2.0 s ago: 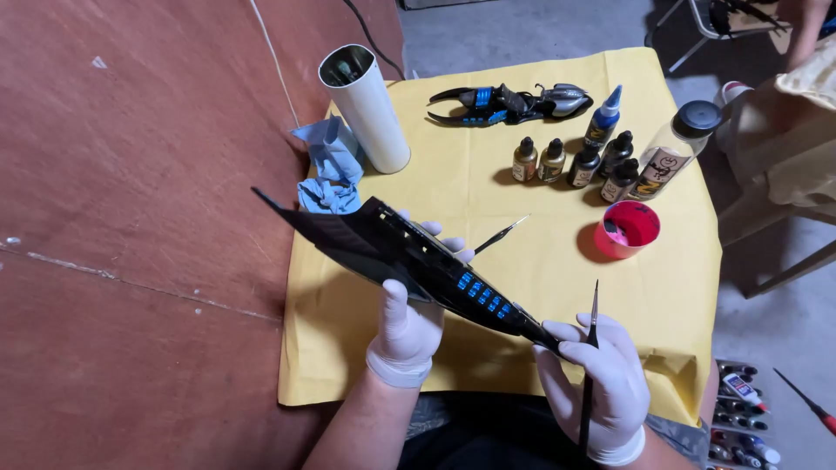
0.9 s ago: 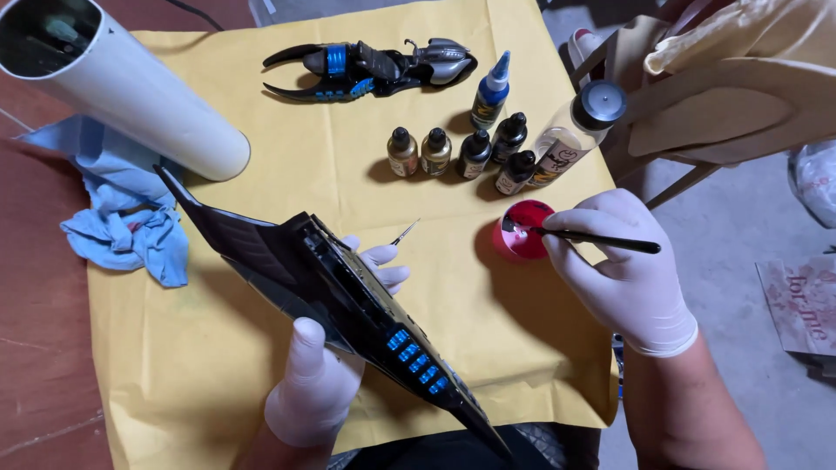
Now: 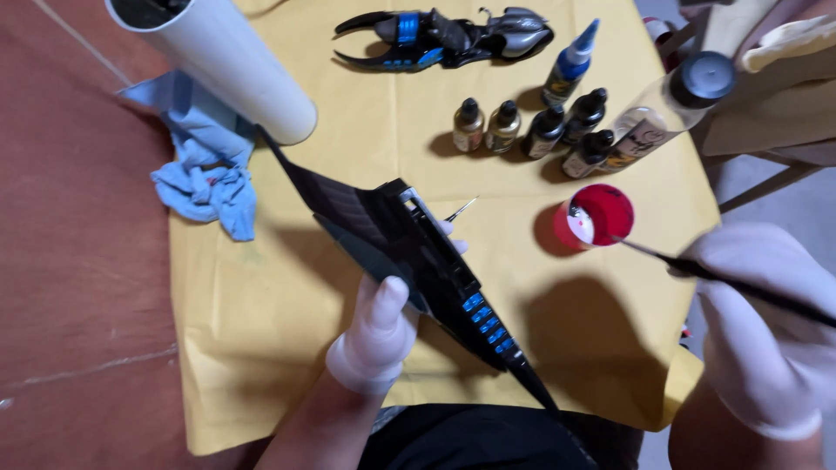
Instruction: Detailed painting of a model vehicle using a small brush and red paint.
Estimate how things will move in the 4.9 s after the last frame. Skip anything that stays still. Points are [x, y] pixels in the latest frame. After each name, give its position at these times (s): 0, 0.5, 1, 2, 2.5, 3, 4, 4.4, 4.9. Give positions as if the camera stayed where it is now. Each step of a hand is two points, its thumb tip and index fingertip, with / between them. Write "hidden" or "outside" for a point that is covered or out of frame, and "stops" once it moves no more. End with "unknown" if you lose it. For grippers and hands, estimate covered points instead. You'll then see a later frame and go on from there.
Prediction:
black model vehicle body with tail fin: [418, 256] [409, 261] [398, 270] stops
long black-handled fine paintbrush: [731, 281] [602, 406] [588, 420] [569, 412] stops
left hand: [397, 278]/[412, 210] [394, 278]/[416, 221] [387, 294]/[407, 226] [393, 292]/[411, 227] stops
right hand: [710, 290]/[710, 259] [577, 403]/[582, 380] [563, 408]/[577, 401] [521, 358]/[527, 359] [514, 359]/[520, 356] stops

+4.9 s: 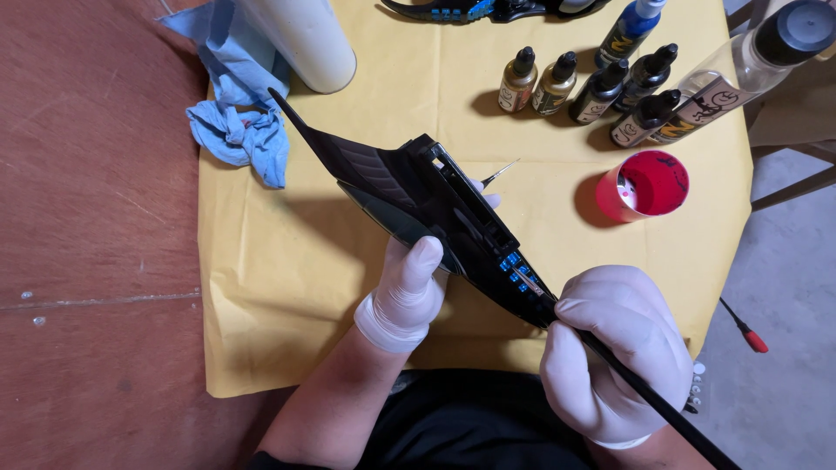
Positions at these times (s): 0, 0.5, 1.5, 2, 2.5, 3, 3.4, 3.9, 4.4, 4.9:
black model vehicle body with tail fin: [441, 217] [441, 217] [443, 220] [429, 236] [431, 238] [438, 233] stops
long black-handled fine paintbrush: [620, 368] [624, 370] [639, 377] [642, 397] [648, 385] [624, 382] [620, 375] stops
left hand: [436, 241]/[452, 177] [434, 241]/[453, 179] [436, 244]/[451, 176] [423, 268]/[439, 174] [425, 272]/[454, 188] [441, 262]/[450, 190] [442, 262]/[453, 191] [439, 263]/[450, 189] stops
right hand: [561, 314]/[565, 309] [564, 315]/[573, 311] [589, 341]/[600, 329] [617, 393]/[630, 374] [627, 376]/[646, 375] [581, 343]/[604, 343] [580, 326]/[592, 331] [563, 325]/[575, 328] [562, 317]/[571, 326] [562, 317]/[571, 326]

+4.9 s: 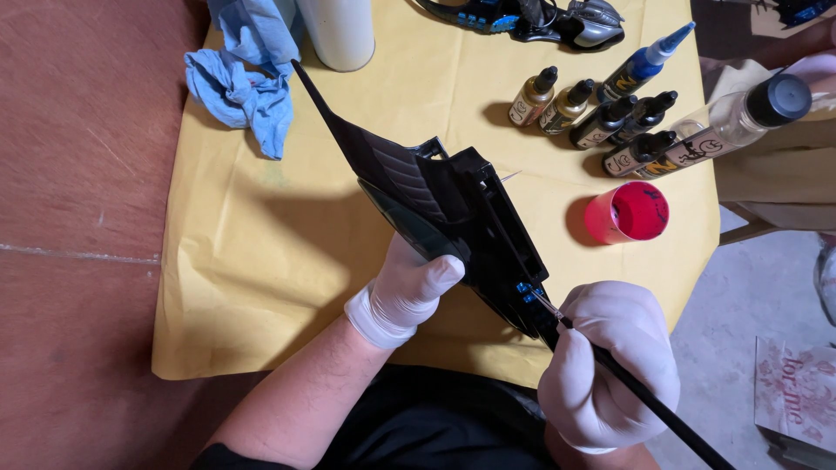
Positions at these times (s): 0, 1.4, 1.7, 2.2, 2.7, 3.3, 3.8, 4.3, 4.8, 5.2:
long black-handled fine paintbrush: [627, 379] [653, 378] [651, 375] [649, 373] [648, 372] [668, 382] [644, 398] [635, 396] stops
left hand: [457, 260]/[468, 183] [464, 260]/[484, 203] [464, 260]/[482, 204] [465, 261]/[479, 197] [464, 260]/[482, 205] [463, 258]/[479, 194] [463, 257]/[467, 184] stops
right hand: [577, 323]/[583, 332] [606, 332]/[618, 335] [603, 326]/[612, 328] [596, 324]/[605, 325] [596, 322]/[608, 327] [622, 340]/[637, 346] [596, 362]/[607, 352] [582, 353]/[592, 345] stops

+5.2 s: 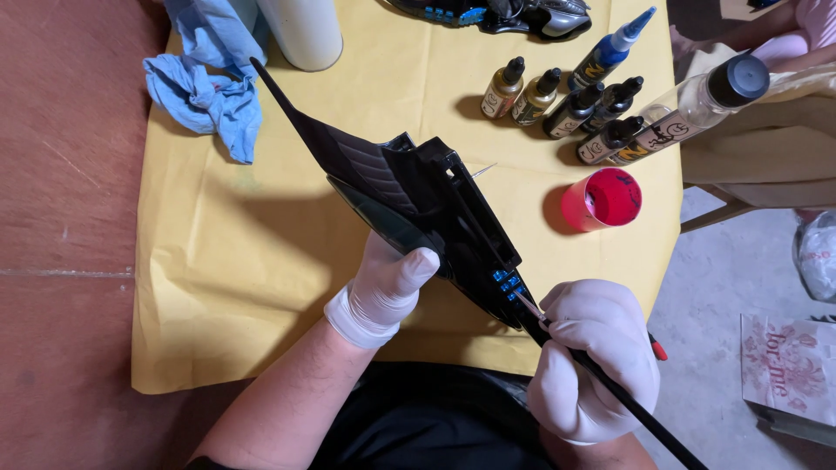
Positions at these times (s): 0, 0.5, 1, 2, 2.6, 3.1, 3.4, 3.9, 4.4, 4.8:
long black-handled fine paintbrush: [606, 379] [614, 383] [621, 376] stops
left hand: [433, 251]/[435, 177] [434, 252]/[433, 176] [436, 255]/[452, 191] stops
right hand: [556, 339]/[562, 333] [563, 344]/[570, 335] [588, 335]/[601, 339] [576, 326]/[583, 330] [577, 324]/[581, 328] [577, 323]/[584, 327] [579, 323]/[584, 327] [578, 321]/[585, 326] [576, 320]/[580, 324] [581, 325]/[583, 326]

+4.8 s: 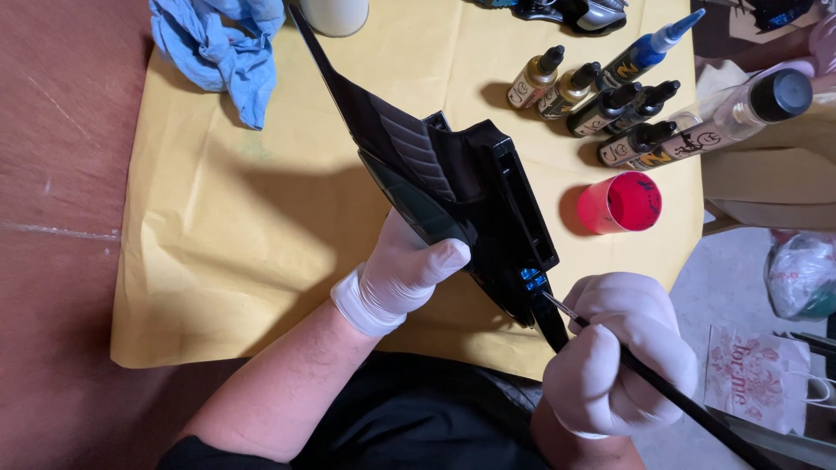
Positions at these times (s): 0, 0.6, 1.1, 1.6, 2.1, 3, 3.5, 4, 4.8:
long black-handled fine paintbrush: [656, 379] [779, 316] [713, 227] [692, 217] [789, 262] [645, 392] [628, 384] stops
left hand: [463, 241]/[479, 173] [462, 236]/[472, 161] [479, 231]/[471, 146] [479, 231]/[471, 146] [465, 231]/[473, 157] stops
right hand: [610, 326]/[615, 328] [729, 275]/[740, 255] [682, 220]/[678, 204] [668, 213]/[669, 207] [736, 238]/[738, 225] [609, 355]/[623, 353] [592, 351]/[605, 342] [586, 348]/[603, 340] [586, 346]/[601, 338]

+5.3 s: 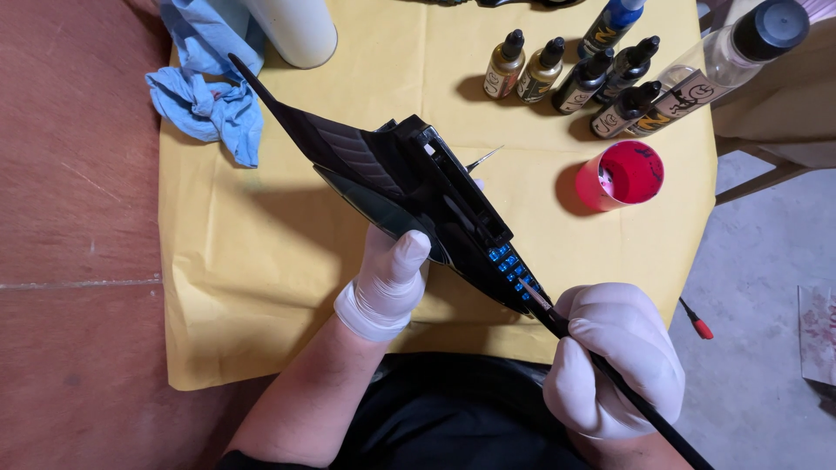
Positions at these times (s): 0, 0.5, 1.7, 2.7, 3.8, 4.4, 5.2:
black model vehicle body with tail fin: [423, 198] [423, 198] [423, 196] [426, 192] [429, 185] [429, 184] [444, 167]
long black-handled fine paintbrush: [614, 372] [628, 385] [617, 381] [650, 375] [654, 383] [653, 383] [716, 353]
left hand: [422, 236]/[435, 162] [422, 235]/[436, 159] [420, 234]/[437, 162] [423, 227]/[427, 157] [429, 222]/[432, 157] [429, 222]/[432, 156] [450, 192]/[435, 153]
right hand: [567, 337]/[584, 327] [603, 358]/[613, 357] [578, 345]/[590, 339] [608, 343]/[625, 337] [582, 325]/[587, 320] [579, 319]/[579, 317] [633, 303]/[644, 295]

